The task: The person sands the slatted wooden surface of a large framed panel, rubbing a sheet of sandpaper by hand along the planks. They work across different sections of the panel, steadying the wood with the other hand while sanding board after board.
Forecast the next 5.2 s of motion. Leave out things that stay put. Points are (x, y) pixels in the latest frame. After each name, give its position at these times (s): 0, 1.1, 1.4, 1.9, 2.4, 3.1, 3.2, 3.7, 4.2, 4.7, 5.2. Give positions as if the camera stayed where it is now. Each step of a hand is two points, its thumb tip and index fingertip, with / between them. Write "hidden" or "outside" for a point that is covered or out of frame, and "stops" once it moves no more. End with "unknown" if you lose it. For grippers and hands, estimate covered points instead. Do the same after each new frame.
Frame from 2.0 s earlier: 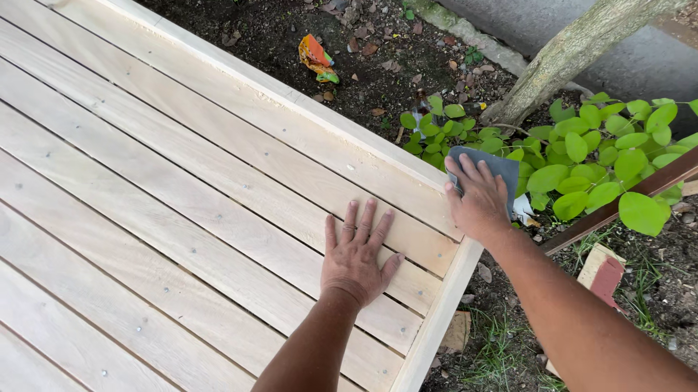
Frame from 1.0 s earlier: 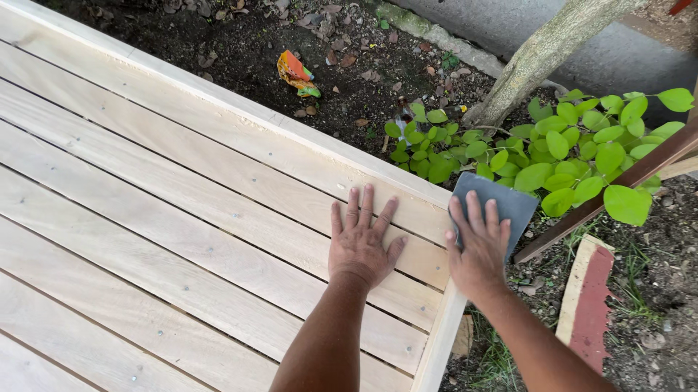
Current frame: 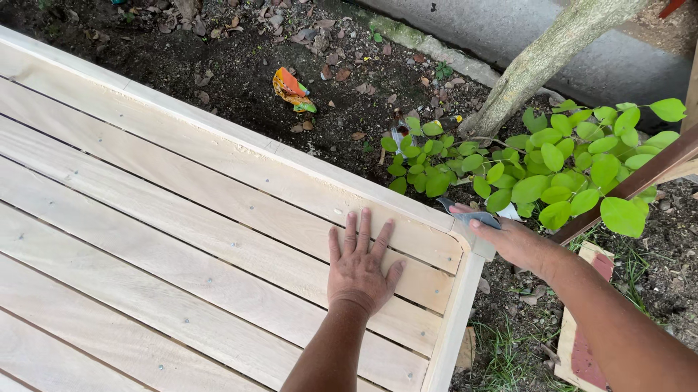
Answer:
dark gray sandpaper sheet: (471, 216) (470, 236) (478, 232) (481, 224) (402, 174) (371, 201) (351, 208) (187, 326) (178, 360) (217, 388) outside
left hand: (403, 260)/(388, 219) (401, 261)/(386, 220) (401, 261)/(387, 219) (400, 261)/(386, 219) (388, 254)/(378, 216) (342, 229)/(364, 194) (326, 221)/(345, 203) (212, 328)/(193, 284) (222, 357)/(196, 317) outside/(251, 348) outside/(281, 374)
right hand: (470, 222)/(451, 210) (445, 264)/(440, 232) (451, 258)/(453, 227) (451, 248)/(453, 217) (400, 199)/(396, 170) (399, 192)/(383, 190) (381, 196)/(363, 192) (291, 267)/(292, 229) stops

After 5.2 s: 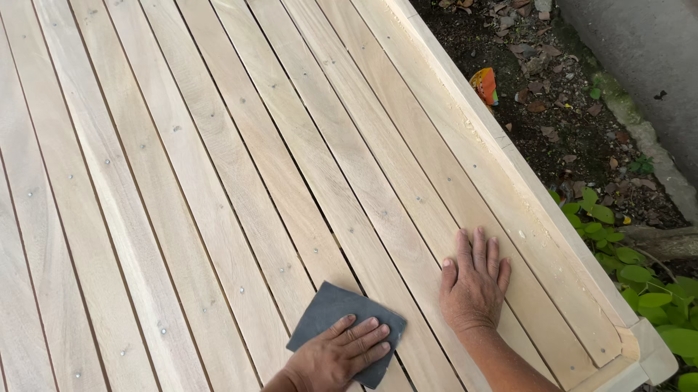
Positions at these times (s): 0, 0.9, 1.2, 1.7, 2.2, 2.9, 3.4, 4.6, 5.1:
dark gray sandpaper sheet: (347, 333) (330, 245) (391, 331) (426, 347) (415, 282) (510, 321) (534, 326) (513, 273) (516, 271)
left hand: (369, 376)/(387, 338) (363, 278)/(381, 242) (413, 374)/(444, 356) (448, 376)/(474, 338) (450, 303)/(455, 260) (549, 365)/(568, 329) (553, 362)/(580, 348) (545, 301)/(564, 265) (547, 276)/(534, 232)
right hand: (447, 260)/(465, 229) (453, 261)/(465, 230) (456, 261)/(466, 232) (492, 263)/(475, 243) (560, 257)/(570, 225) (560, 241)/(543, 218) (551, 203)/(536, 181) (532, 188)/(523, 165) (520, 185)/(515, 159)

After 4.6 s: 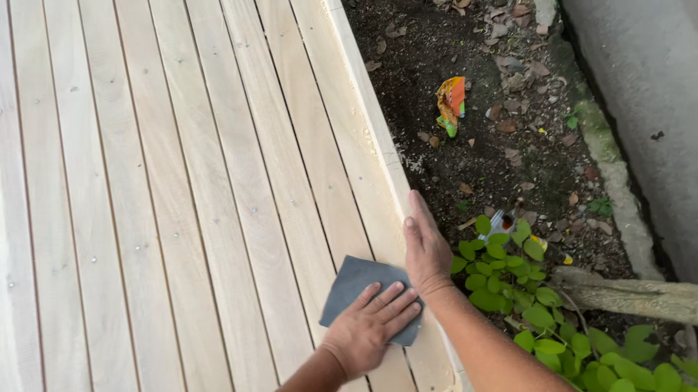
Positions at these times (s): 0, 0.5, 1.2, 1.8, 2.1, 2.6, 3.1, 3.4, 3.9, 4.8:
dark gray sandpaper sheet: (372, 301) (377, 299) (364, 278) (350, 234) (302, 136) (275, 124) (272, 144) (241, 95) (228, 62) outside
left hand: (393, 335)/(422, 303) (408, 309)/(408, 263) (402, 278)/(387, 242) (388, 232)/(369, 199) (348, 133)/(326, 104) (309, 120)/(295, 91) (301, 146)/(289, 112) (274, 84)/(252, 59) (259, 49)/(239, 31) outside
right hand: (411, 219)/(415, 192) (401, 214)/(410, 184) (398, 217)/(406, 185) (369, 166)/(367, 128) (334, 135)/(319, 102) (311, 97)/(304, 70) (298, 66)/(287, 48) (286, 41)/(273, 34) (274, 29)/(256, 17) outside

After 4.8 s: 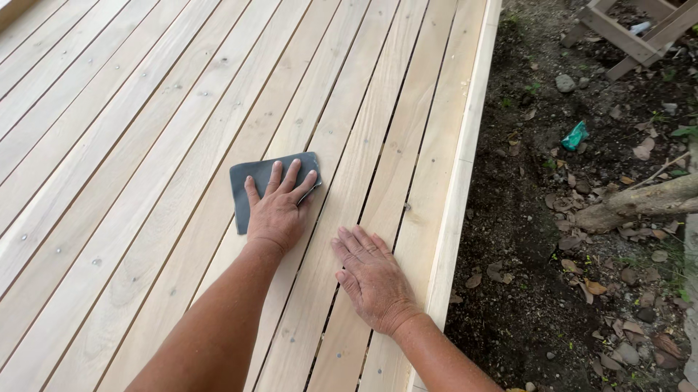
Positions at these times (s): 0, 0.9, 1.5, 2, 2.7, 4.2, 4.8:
dark gray sandpaper sheet: (274, 192) (154, 345) (159, 336) (156, 363) (111, 348) (91, 325) outside
left hand: (314, 195)/(317, 169) (200, 357)/(208, 307) (198, 356)/(213, 311) outside/(196, 353) (161, 360)/(165, 320) (141, 324)/(146, 282) outside
right hand: (336, 270)/(336, 237) (300, 346)/(319, 307) (284, 385)/(297, 326) outside/(284, 332) outside/(254, 328) (240, 377)/(248, 311) (246, 376)/(255, 308)

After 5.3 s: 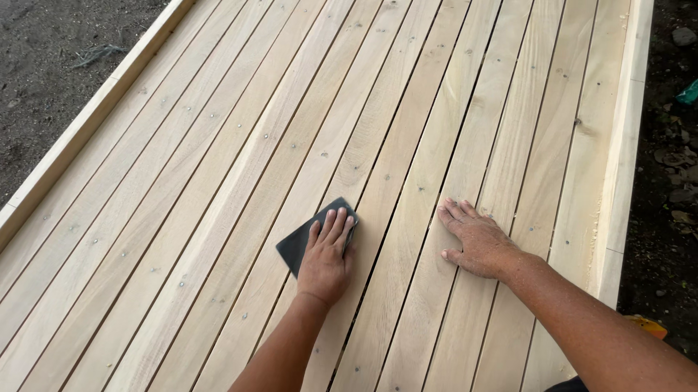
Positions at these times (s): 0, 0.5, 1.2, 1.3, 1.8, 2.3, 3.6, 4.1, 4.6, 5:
dark gray sandpaper sheet: (316, 238) (321, 208) (326, 220) (332, 187) (355, 246) (361, 170) (335, 177) (330, 241) (328, 200) (316, 194)
left hand: (352, 245)/(349, 216) (358, 211)/(355, 184) (365, 222)/(360, 194) (370, 183)/(366, 157) (392, 253)/(391, 222) (401, 164)/(394, 138) (373, 169)/(366, 145) (367, 245)/(363, 216) (363, 200)/(358, 171) (352, 187)/(343, 160)
right hand: (445, 255)/(442, 207) (431, 260)/(436, 200) (438, 265)/(436, 197) (437, 265)/(436, 197) (436, 264)/(436, 196) (437, 266)/(436, 197) (436, 263)/(435, 196) (436, 266)/(436, 196) (435, 269)/(436, 195) (428, 275)/(432, 201)

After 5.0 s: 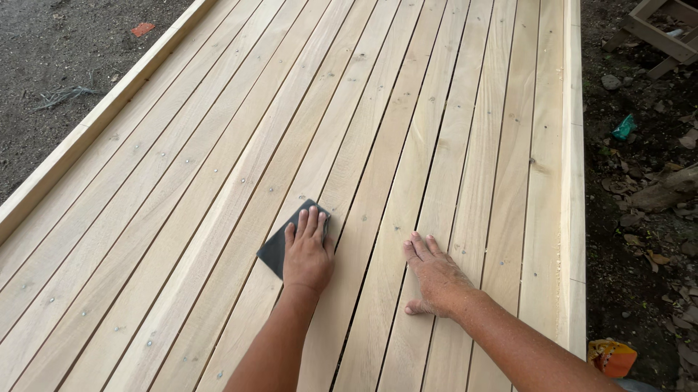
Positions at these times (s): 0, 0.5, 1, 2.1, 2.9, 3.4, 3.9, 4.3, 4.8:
dark gray sandpaper sheet: (294, 241) (310, 268) (310, 241) (299, 226) (203, 235) (197, 240) (197, 237) (228, 182) (231, 180)
left hand: (330, 232)/(321, 205) (347, 265)/(344, 236) (347, 237)/(341, 207) (336, 218)/(327, 190) (234, 217)/(234, 204) (232, 227)/(240, 216) (235, 223)/(241, 212) (257, 174)/(263, 162) (260, 169)/(267, 156)
right hand: (410, 318)/(408, 242) (412, 317)/(408, 243) (412, 318)/(408, 242) (413, 318)/(409, 243) (411, 308)/(408, 240) (372, 298)/(349, 249) (345, 303)/(317, 253) stops

